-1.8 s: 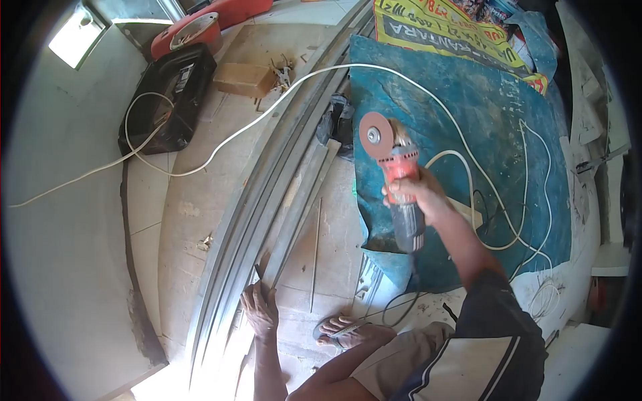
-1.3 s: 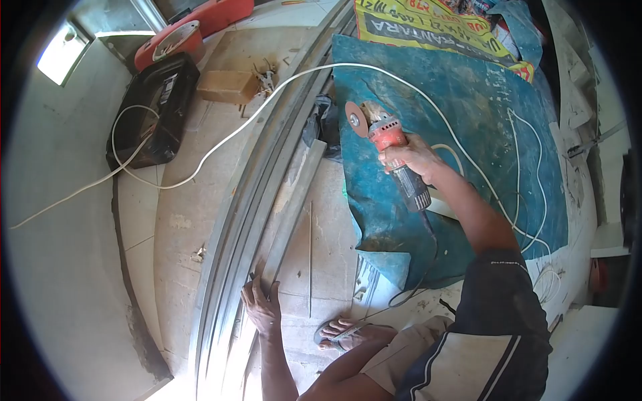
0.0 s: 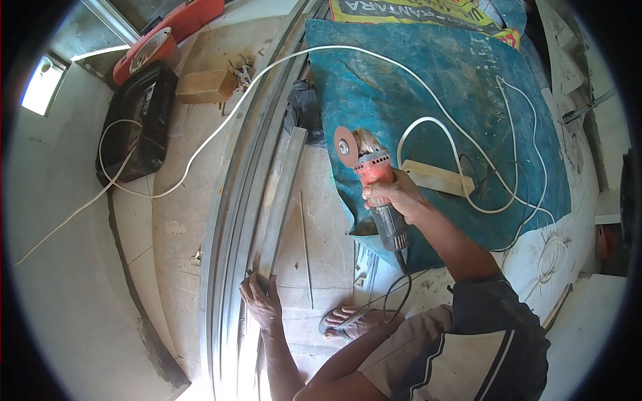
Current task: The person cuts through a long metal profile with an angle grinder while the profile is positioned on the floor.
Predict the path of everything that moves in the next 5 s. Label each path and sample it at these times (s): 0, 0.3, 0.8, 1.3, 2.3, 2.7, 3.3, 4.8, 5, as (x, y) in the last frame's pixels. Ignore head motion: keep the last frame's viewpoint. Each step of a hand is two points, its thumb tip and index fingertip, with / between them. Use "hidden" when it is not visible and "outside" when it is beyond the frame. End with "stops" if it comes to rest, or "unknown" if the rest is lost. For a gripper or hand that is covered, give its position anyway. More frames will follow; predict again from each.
red angle grinder: (377, 183) (377, 185) (373, 187) (368, 191) (229, 327) (230, 367) (247, 361) (233, 376) (237, 360)
short metal profile piece: (274, 226) (275, 226) (276, 226) (276, 227) (275, 238) (279, 244) (277, 252) (276, 228) (275, 236)
left hand: (274, 277)/(255, 273) (273, 277)/(256, 273) (274, 278)/(256, 273) (274, 278)/(255, 273) (267, 286)/(257, 280) (259, 287)/(254, 281) (270, 296)/(263, 289) (268, 285)/(258, 277) (271, 289)/(262, 279)
right hand: (366, 191)/(367, 183) (365, 193)/(366, 184) (362, 196)/(363, 187) (358, 202)/(359, 191) (225, 337)/(227, 316) (231, 374)/(237, 363) (251, 367)/(255, 359) (222, 383)/(235, 364) (227, 367)/(240, 352)

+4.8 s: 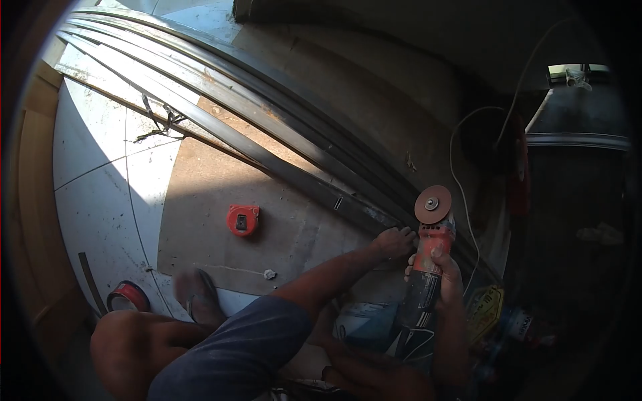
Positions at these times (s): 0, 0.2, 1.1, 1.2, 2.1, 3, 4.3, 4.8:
red angle grinder: (431, 256) (424, 251) (443, 273) (447, 275) (457, 253) (433, 283) (431, 273) (430, 273)
long metal profile: (271, 162) (271, 162) (271, 162) (271, 162) (268, 166) (363, 215) (366, 224) (366, 224)
short metal profile piece: (379, 223) (371, 218) (365, 218) (366, 218) (344, 266) stops
left hand: (404, 251)/(409, 242) (400, 253)/(405, 244) (404, 251)/(408, 242) (405, 254)/(411, 246) (263, 140)/(246, 148) (383, 198)/(389, 210) (372, 187)/(376, 204) (370, 187)/(375, 204)
right hand: (441, 247)/(421, 246) (434, 247)/(414, 246) (452, 272)/(433, 266) (456, 274)/(438, 266) (463, 257)/(452, 240) (427, 287)/(429, 274) (429, 276)/(426, 268) (427, 276)/(426, 268)

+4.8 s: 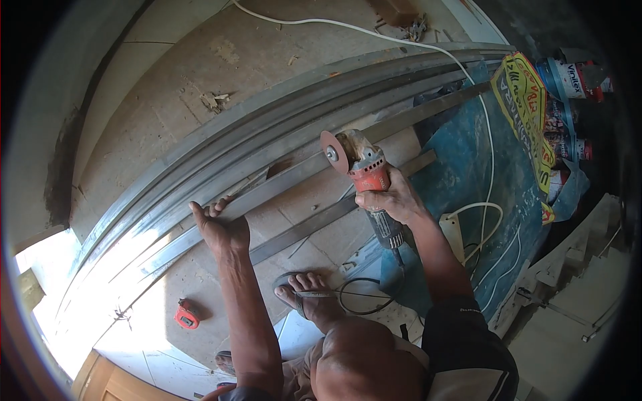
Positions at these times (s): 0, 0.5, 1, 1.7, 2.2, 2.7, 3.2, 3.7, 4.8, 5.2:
red angle grinder: (371, 182) (371, 183) (370, 186) (372, 191) (373, 194) (374, 196) (371, 188) (375, 188) (376, 199) (375, 194)

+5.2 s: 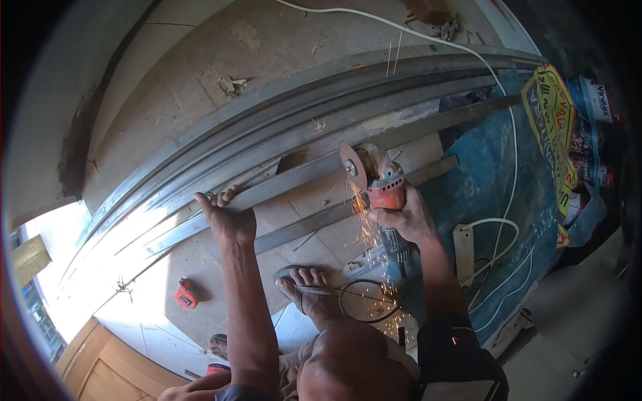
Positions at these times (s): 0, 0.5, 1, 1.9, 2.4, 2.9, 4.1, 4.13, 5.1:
red angle grinder: (387, 197) (385, 194) (382, 191) (385, 193) (382, 194) (381, 192) (393, 200) (394, 200) (342, 218)
long metal profile: (283, 182) (280, 184) (279, 185) (275, 186) (277, 185) (277, 185) (286, 186) (287, 184) (286, 158)
left hand: (193, 196)/(215, 200) (194, 197)/(213, 200) (194, 197)/(213, 198) (194, 197)/(213, 199) (194, 198)/(213, 198) (194, 198)/(211, 198) (235, 207)/(245, 213) (249, 213)/(250, 219) (251, 196)/(232, 193)
right hand: (374, 216)/(378, 185) (372, 213)/(376, 186) (368, 209)/(376, 182) (373, 212)/(379, 189) (371, 212)/(376, 190) (367, 211)/(376, 190) (375, 216)/(382, 192) (376, 217)/(383, 193) (325, 226)/(335, 211)

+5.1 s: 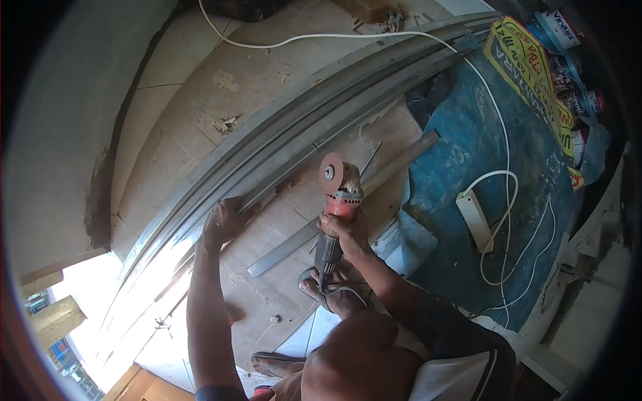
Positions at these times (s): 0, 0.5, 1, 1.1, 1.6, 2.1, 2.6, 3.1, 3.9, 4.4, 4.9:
red angle grinder: (339, 209) (335, 202) (334, 200) (334, 201) (334, 200) (336, 194) stops
right hand: (324, 218)/(332, 204) (319, 213)/(330, 195) (320, 211)/(330, 197) (320, 211)/(329, 198) (318, 212)/(330, 195) (319, 208)/(334, 187) stops

